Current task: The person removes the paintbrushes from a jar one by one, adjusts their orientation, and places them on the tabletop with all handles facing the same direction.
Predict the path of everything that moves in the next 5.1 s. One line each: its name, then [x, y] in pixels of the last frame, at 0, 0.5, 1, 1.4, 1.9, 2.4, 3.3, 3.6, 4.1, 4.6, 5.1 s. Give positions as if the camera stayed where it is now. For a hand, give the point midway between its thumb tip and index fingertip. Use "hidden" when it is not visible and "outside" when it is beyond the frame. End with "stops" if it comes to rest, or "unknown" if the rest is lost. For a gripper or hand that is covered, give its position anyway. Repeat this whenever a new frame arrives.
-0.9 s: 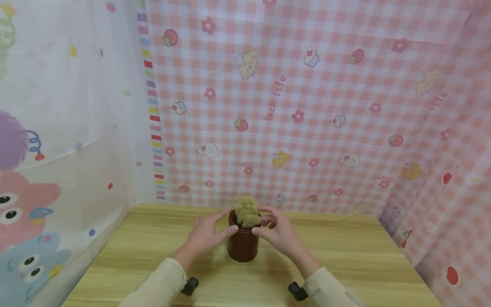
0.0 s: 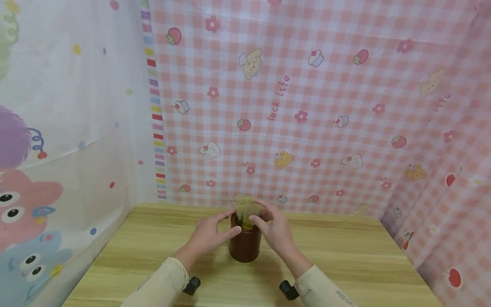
yellow-handled paintbrush: [249, 221] [255, 210] [270, 197] [280, 212] [280, 230] [270, 250] [267, 257] stops
right hand: [250, 206] [259, 189] [283, 173] [291, 186] [285, 203] [271, 221] [266, 229] stops

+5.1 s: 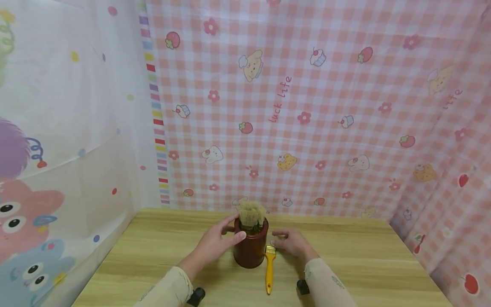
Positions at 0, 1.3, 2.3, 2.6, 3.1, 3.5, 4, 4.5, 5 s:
yellow-handled paintbrush: hidden hidden hidden [258, 215] [261, 208] [270, 202] [285, 198] [297, 211] [298, 236]
right hand: [269, 233] [271, 213] [259, 207] [259, 205] [261, 190] [276, 180] [296, 177] [307, 186] [300, 209]

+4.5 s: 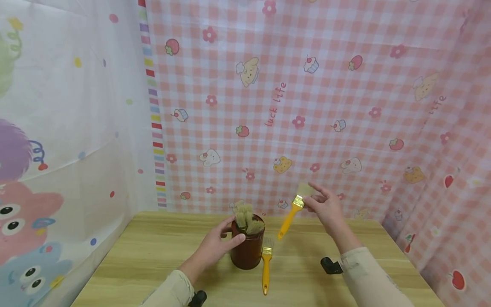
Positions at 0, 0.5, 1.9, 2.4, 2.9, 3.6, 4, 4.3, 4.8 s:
yellow-handled paintbrush: [293, 211] [294, 236] [283, 265] stops
right hand: [302, 188] [295, 210] [281, 238] [279, 239] [279, 239] [278, 238] [278, 238] [280, 237] [285, 231]

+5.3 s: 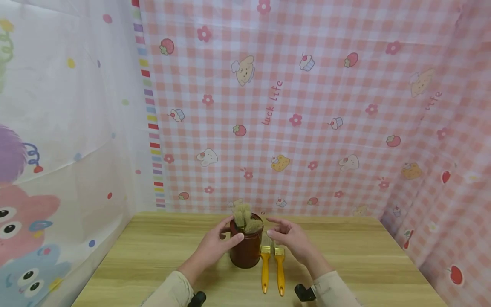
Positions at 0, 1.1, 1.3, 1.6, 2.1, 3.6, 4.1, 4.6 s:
yellow-handled paintbrush: [253, 226] [254, 225] [253, 221] [254, 218] [276, 211] [295, 263] stops
right hand: [265, 222] [252, 218] [254, 213] [261, 200] [287, 183] [289, 235] stops

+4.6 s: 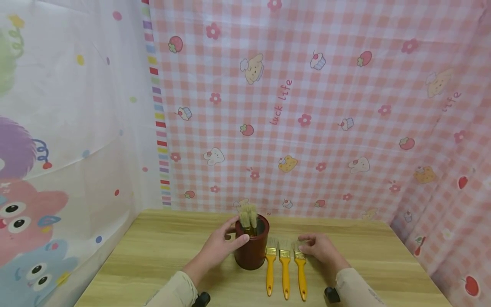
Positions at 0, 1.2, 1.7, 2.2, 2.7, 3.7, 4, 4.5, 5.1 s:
narrow yellow-handled paintbrush: hidden hidden hidden hidden [256, 218] [276, 207] [289, 209] [309, 228] [321, 256]
right hand: [295, 239] [295, 231] [267, 209] [253, 212] [254, 209] [281, 183] [296, 185] [308, 202] [313, 227]

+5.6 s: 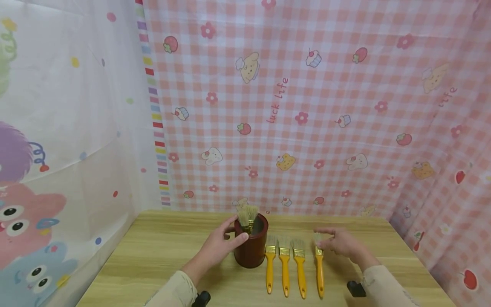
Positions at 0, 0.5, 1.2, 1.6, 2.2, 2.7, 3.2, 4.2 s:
narrow yellow-handled paintbrush: [319, 263] [313, 263] [307, 263] [305, 265] [306, 260] [304, 265] stops
right hand: [311, 233] [305, 236] stops

